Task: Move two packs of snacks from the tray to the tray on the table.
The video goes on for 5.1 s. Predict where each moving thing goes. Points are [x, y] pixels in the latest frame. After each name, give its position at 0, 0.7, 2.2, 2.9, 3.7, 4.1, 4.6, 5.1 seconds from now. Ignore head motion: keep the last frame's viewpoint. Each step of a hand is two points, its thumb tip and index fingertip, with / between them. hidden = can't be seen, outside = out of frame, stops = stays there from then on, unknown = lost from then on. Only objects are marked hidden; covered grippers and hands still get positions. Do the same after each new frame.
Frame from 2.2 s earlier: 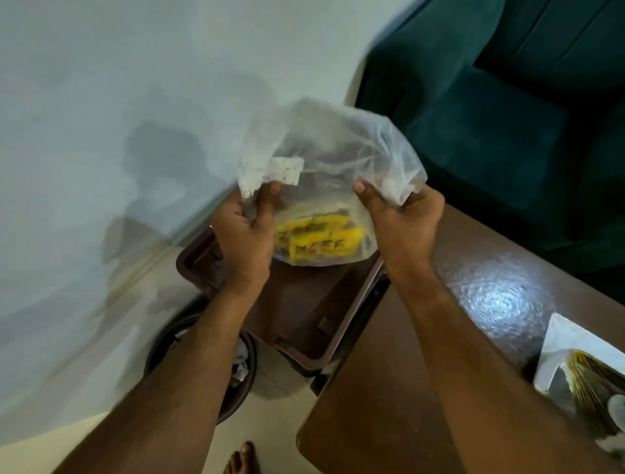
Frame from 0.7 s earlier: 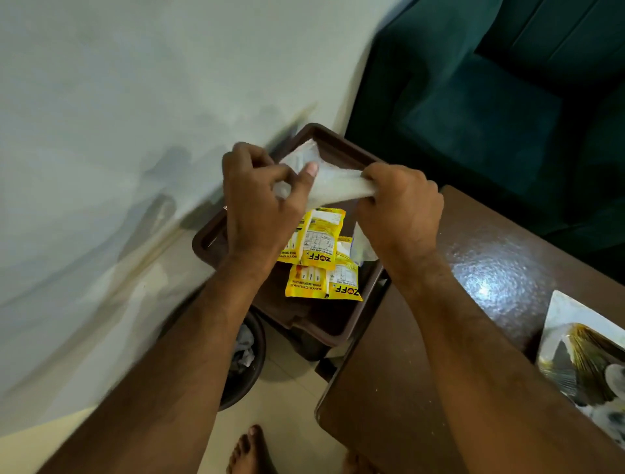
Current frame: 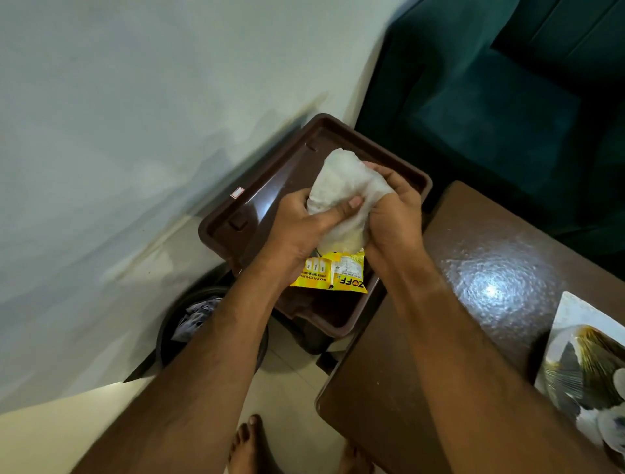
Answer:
translucent plastic bag: [344, 195] [282, 229] [221, 337] [215, 349] hidden hidden [247, 335] [247, 335]
yellow Zoff soya chunks pack: [316, 225] [316, 225] [316, 225] [316, 225] [318, 224] [316, 214] [286, 204] [285, 210]
left hand: [361, 202]/[349, 201] [271, 233]/[266, 209] [208, 340]/[215, 347] [193, 314]/[201, 317] [291, 254]/[299, 221] [293, 242]/[305, 205] [265, 215]/[276, 202] [265, 212]/[270, 209]
right hand: [356, 198]/[356, 173] [286, 196]/[310, 189] [227, 342]/[236, 337] [220, 325]/[220, 311] [334, 243]/[335, 218] [327, 218]/[341, 198] [322, 190]/[318, 195] [329, 190]/[332, 197]

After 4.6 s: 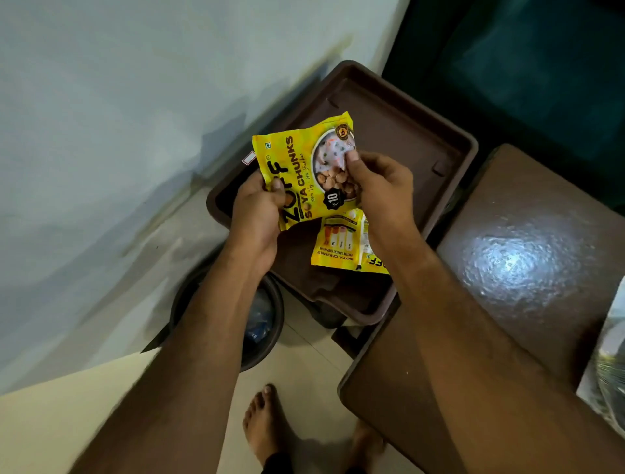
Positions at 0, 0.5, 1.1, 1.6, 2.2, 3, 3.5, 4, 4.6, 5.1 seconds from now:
yellow Zoff soya chunks pack: [308, 171] [306, 179] [288, 166] [306, 198] [328, 222] [336, 243] [336, 243] [336, 243] [322, 218] [307, 212]
yellow Zoff soya chunks pack: [347, 242] [347, 242] [352, 239] [403, 171] [396, 163] [371, 171] [364, 178] [369, 191] [385, 189] [382, 190]
left hand: [282, 185]/[295, 169] [282, 181]/[288, 178] [265, 168]/[260, 169] [289, 201]/[283, 194] [293, 185]/[313, 174] [353, 187]/[346, 174] [333, 184]/[337, 160] [340, 190]/[342, 172] [322, 213]/[272, 203] [301, 206]/[294, 194]
right hand: [351, 155]/[345, 161] [359, 154]/[362, 163] [347, 212]/[384, 189] [411, 156]/[428, 148] [389, 173]/[383, 160] [390, 178]/[415, 174] [430, 144]/[413, 167] [406, 150]/[395, 163] [415, 148]/[404, 158] [409, 162]/[400, 169]

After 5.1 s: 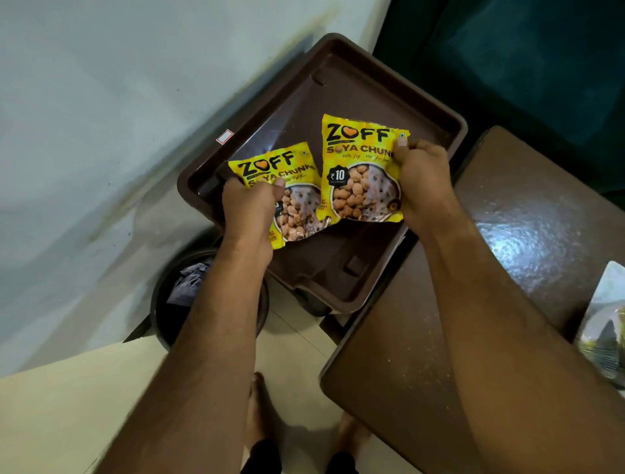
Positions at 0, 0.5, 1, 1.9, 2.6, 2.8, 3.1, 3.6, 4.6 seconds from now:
yellow Zoff soya chunks pack: [283, 193] [295, 188] [362, 200] outside outside outside outside outside outside
yellow Zoff soya chunks pack: [363, 170] [380, 177] [452, 216] outside outside outside outside outside outside
left hand: [281, 188]/[274, 176] [308, 166]/[299, 169] [372, 174]/[358, 171] outside outside outside outside outside outside
right hand: [395, 141]/[385, 149] [371, 185]/[393, 154] [450, 216]/[457, 194] outside outside outside outside outside outside

